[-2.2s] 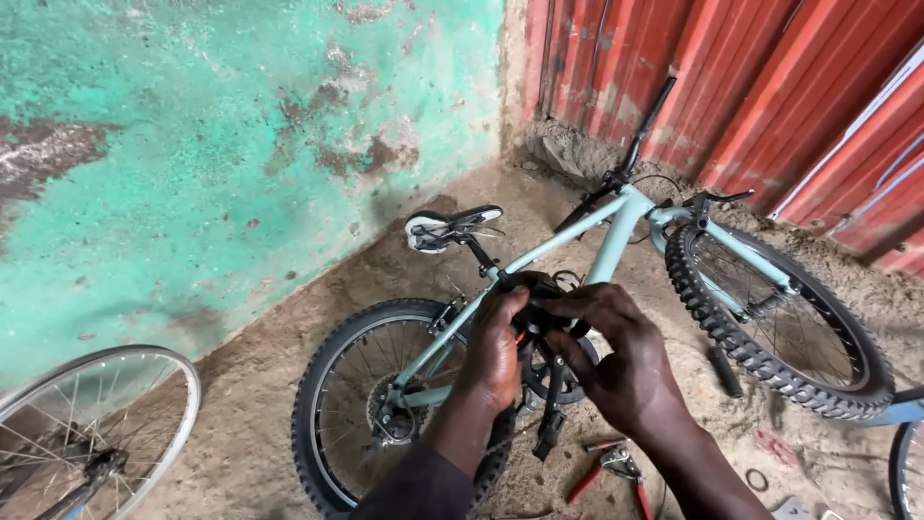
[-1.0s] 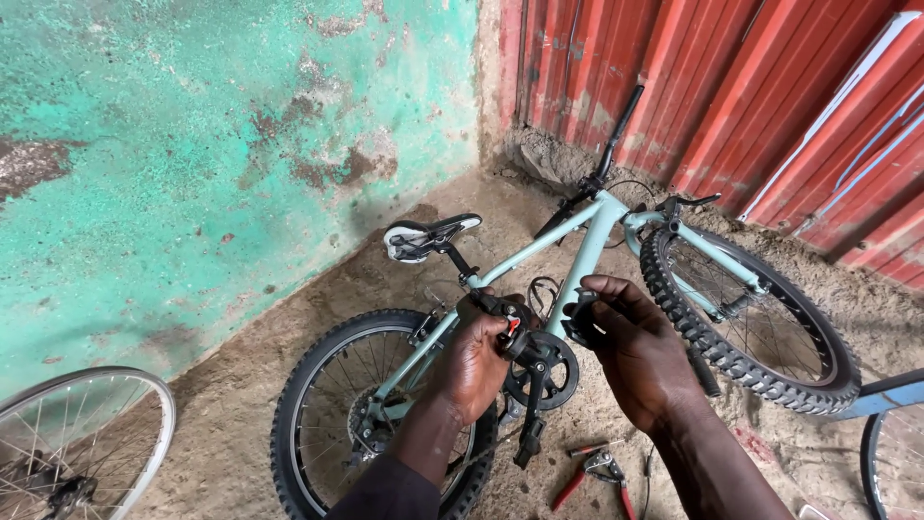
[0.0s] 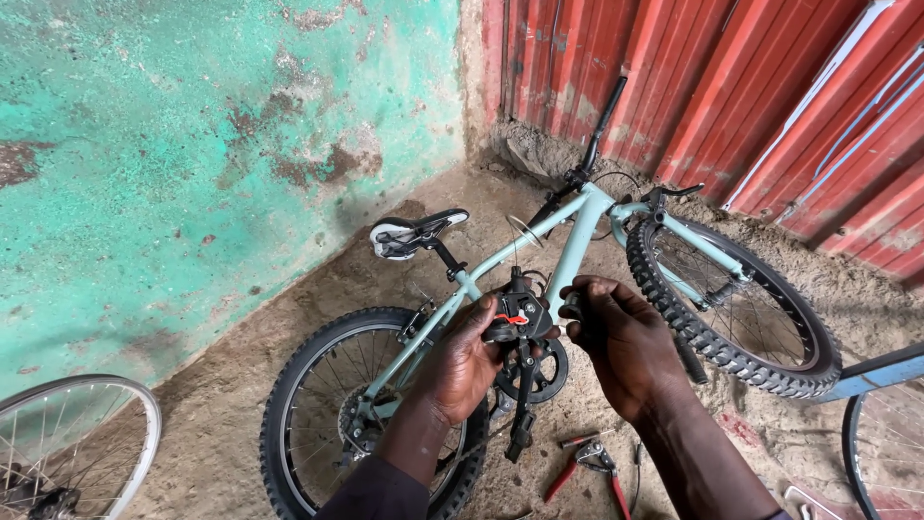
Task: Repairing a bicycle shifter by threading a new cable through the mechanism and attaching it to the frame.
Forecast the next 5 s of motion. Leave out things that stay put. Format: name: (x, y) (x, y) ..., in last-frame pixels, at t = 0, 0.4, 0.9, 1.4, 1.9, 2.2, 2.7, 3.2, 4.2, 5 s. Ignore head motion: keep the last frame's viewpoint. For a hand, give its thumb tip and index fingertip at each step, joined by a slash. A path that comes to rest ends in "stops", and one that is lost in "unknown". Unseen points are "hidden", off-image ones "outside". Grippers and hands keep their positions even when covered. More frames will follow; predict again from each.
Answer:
black gear shifter with cable: (520, 315) (518, 316) (517, 328) (513, 332) (507, 328) (509, 328) (504, 334) (504, 339) (514, 315) (501, 312)
black plastic shifter cover: (575, 306) (571, 308) (549, 321) (540, 323) (556, 319) (533, 310) (517, 326) (514, 331) hidden (502, 304)
left hand: (495, 297)/(519, 289) (493, 305)/(513, 282) (501, 311)/(526, 291) (496, 314)/(533, 312) (469, 289)/(526, 307) (474, 290)/(520, 315) (480, 292)/(516, 319) (489, 299)/(516, 315) (499, 308)/(499, 257) (499, 325)/(508, 302)
right hand: (593, 287)/(578, 282) (549, 320)/(562, 288) (527, 350)/(532, 310) (526, 359)/(535, 333) (575, 320)/(551, 301) (535, 343)/(532, 300) (521, 362)/(515, 316) (513, 356)/(513, 315) (518, 359)/(522, 333) (525, 345)/(533, 318)

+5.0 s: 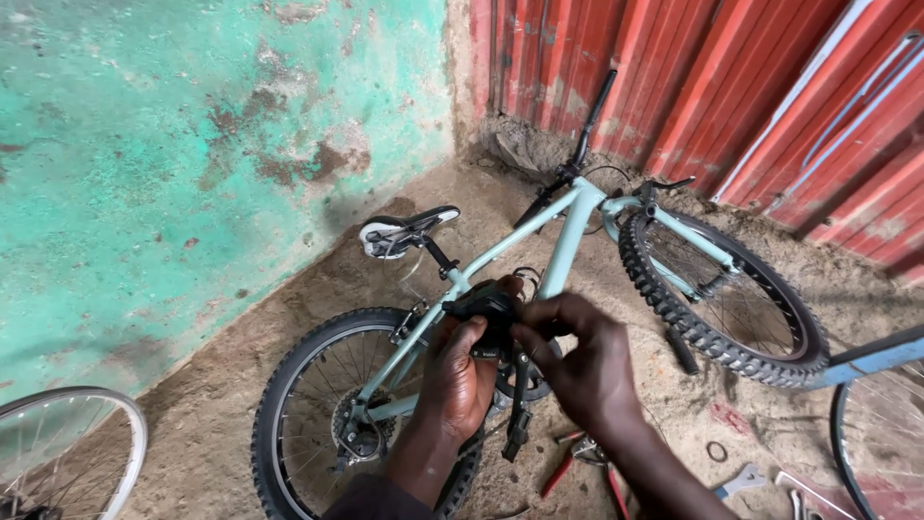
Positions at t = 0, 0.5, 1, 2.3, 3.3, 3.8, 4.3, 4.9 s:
black gear shifter with cable: (487, 311) (526, 332) (564, 464) (647, 439) (685, 434) (693, 435) (677, 440) (672, 443)
black plastic shifter cover: (488, 302) (529, 323) (565, 456) (648, 432) (689, 428) (698, 431) (682, 435) (676, 436)
left hand: (484, 324)/(493, 299) (525, 351)/(542, 321) (573, 469)/(577, 444) (645, 440)/(642, 425) (695, 441)/(694, 450) (712, 445)/(687, 418) (691, 447)/(684, 436) (679, 446)/(682, 455)
right hand: (511, 343)/(519, 316) (557, 360)/(543, 327) (639, 414)/(625, 410) (749, 389)/(752, 391) (713, 448)/(718, 441) (715, 447)/(719, 450) (703, 449)/(704, 448) (704, 450)/(701, 447)

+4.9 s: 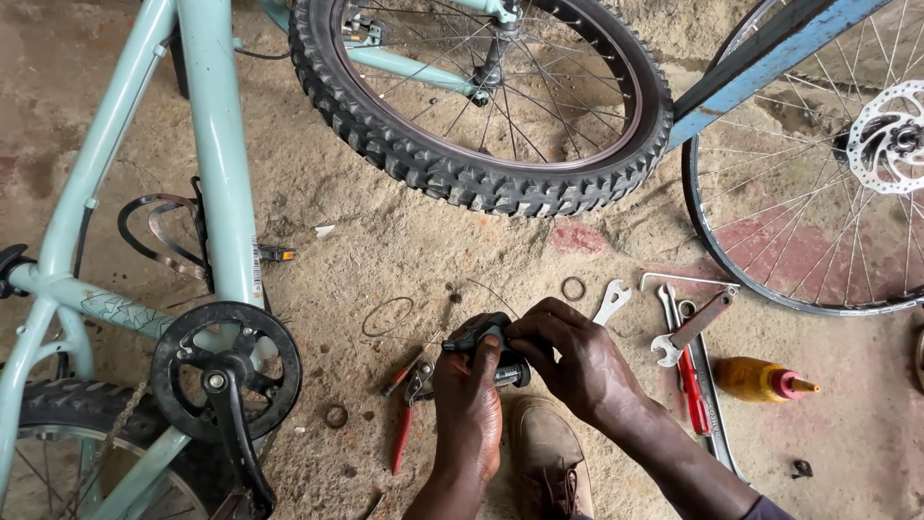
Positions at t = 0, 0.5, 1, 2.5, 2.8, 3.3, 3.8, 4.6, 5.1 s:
left hand: (492, 343)/(501, 346) (501, 338)/(504, 330) (497, 340)/(493, 365) (502, 344)/(507, 328) (503, 346)/(509, 341) (499, 348)/(506, 338) (496, 345)/(510, 339) (495, 350)/(499, 350) (498, 358)/(489, 355)
right hand: (515, 345)/(513, 338) (518, 340)/(524, 334) (518, 343)/(519, 333) (521, 351)/(513, 335) (518, 355)/(513, 335) (516, 358)/(516, 350) (541, 347)/(531, 332) (516, 352)/(515, 348) (503, 359)/(504, 355)

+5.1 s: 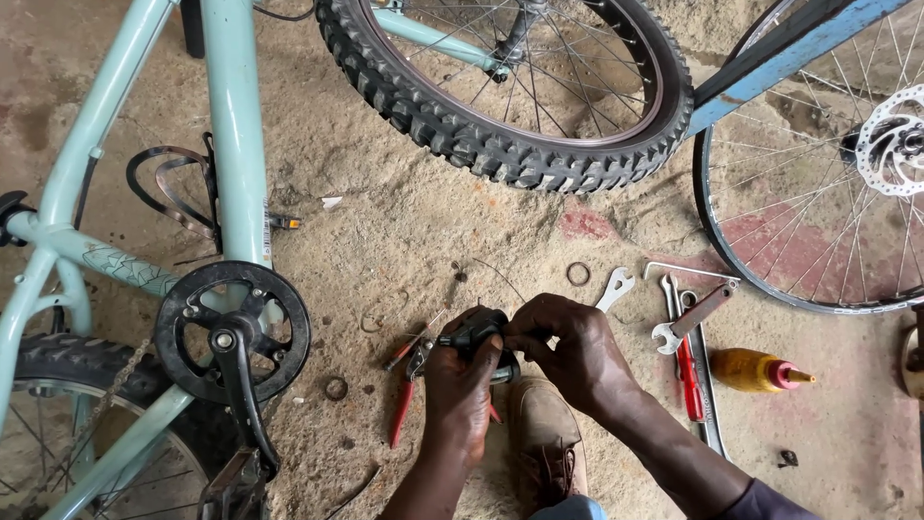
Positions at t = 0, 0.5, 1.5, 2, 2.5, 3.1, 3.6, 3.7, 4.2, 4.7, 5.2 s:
black gear shifter with cable: (476, 335) (453, 347) (394, 347) (435, 379) (462, 342) (465, 340) (462, 344) (462, 345) (460, 349) (452, 365) (449, 360)
black plastic shifter cover: (479, 325) (456, 340) (395, 341) (436, 373) (465, 336) (469, 334) (466, 338) (466, 340) (464, 343) (455, 355) (452, 351)
left hand: (503, 345)/(494, 341) (475, 359)/(467, 336) (426, 354)/(410, 332) (457, 381)/(446, 364) (487, 352)/(466, 324) (490, 346)/(470, 313) (491, 355)/(465, 318) (491, 357)/(464, 320) (479, 357)/(458, 324) (470, 373)/(457, 344) (465, 370)/(454, 342)
right hand: (509, 346)/(510, 341) (480, 350)/(503, 348) (453, 493)/(425, 483) (474, 397)/(475, 381) (489, 352)/(497, 354) (493, 350)/(499, 351) (485, 350)/(497, 357) (486, 349)/(496, 358) (491, 351)/(496, 346) (477, 368)/(484, 359) (474, 364)/(482, 367)

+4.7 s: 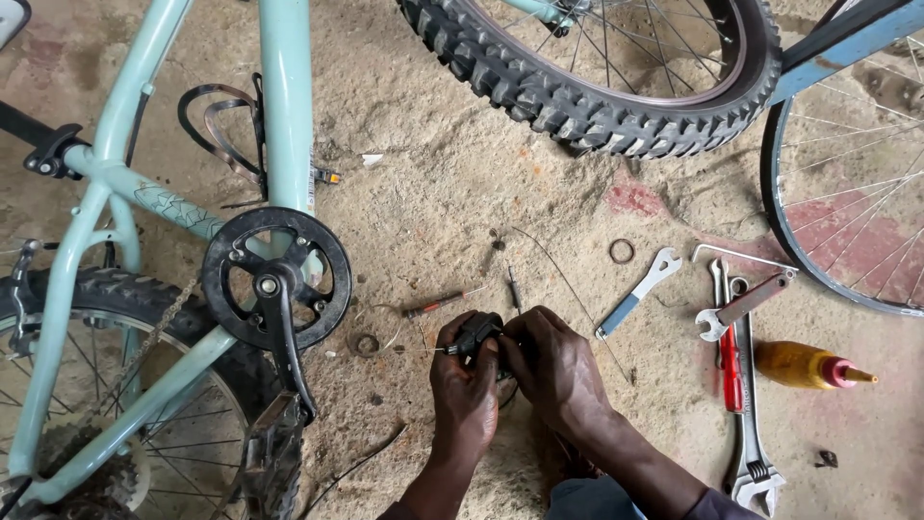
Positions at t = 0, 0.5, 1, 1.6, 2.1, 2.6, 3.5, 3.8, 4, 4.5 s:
black gear shifter with cable: (476, 338) (473, 333) (471, 339) (468, 344) (459, 351) (453, 350) (460, 344) (466, 350) (461, 354) (454, 362)
black plastic shifter cover: (479, 329) (476, 325) (475, 330) (472, 335) (462, 343) (456, 341) (466, 338) (469, 343) (465, 348) (458, 355)
left hand: (493, 347)/(482, 318) (489, 344)/(478, 316) (488, 349)/(479, 323) (484, 349)/(481, 327) (473, 355)/(478, 335) (472, 354)/(471, 331) (481, 354)/(469, 328) (497, 362)/(469, 327) (495, 369)/(469, 334) (483, 376)/(463, 338)
right hand: (502, 342)/(509, 334) (499, 339)/(507, 342) (497, 341)/(508, 351) (494, 348)/(501, 356) (489, 354)/(494, 361) (478, 359)/(486, 359) (488, 351)/(489, 356) (491, 348)/(508, 365) (490, 360)/(501, 367) (487, 368)/(489, 364)

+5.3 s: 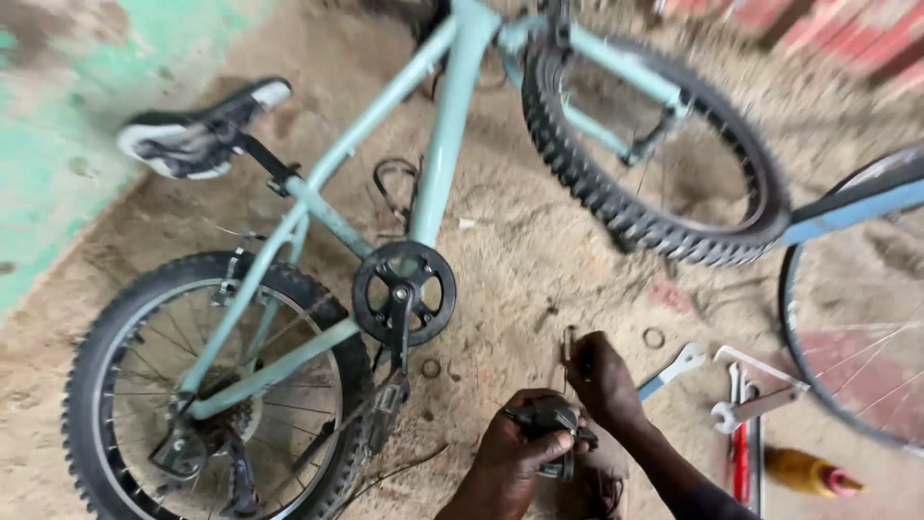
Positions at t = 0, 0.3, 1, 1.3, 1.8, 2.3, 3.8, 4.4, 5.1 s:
black gear shifter with cable: (546, 423) (463, 369) (229, 348) (101, 381) outside (16, 375) (28, 352) (35, 343) (9, 357)
black plastic shifter cover: (549, 416) (466, 359) (234, 333) (109, 362) outside (24, 361) (39, 338) (46, 329) (20, 343)
small red and black screwdriver: (572, 351) (624, 305) (416, 489) outside outside outside (179, 485) (237, 445) (271, 409)
left hand: (563, 445)/(559, 403) (490, 393)/(490, 348) (273, 387)/(258, 301) (166, 433)/(114, 309) (66, 470)/outside (119, 440)/(15, 295) (164, 401)/(14, 278) (165, 383)/(11, 267) (154, 390)/outside
right hand: (569, 365)/(583, 352) (602, 316)/(607, 307) (430, 503)/(423, 454) outside outside outside outside/(237, 518) (296, 503)/(296, 437) (302, 467)/(333, 406)

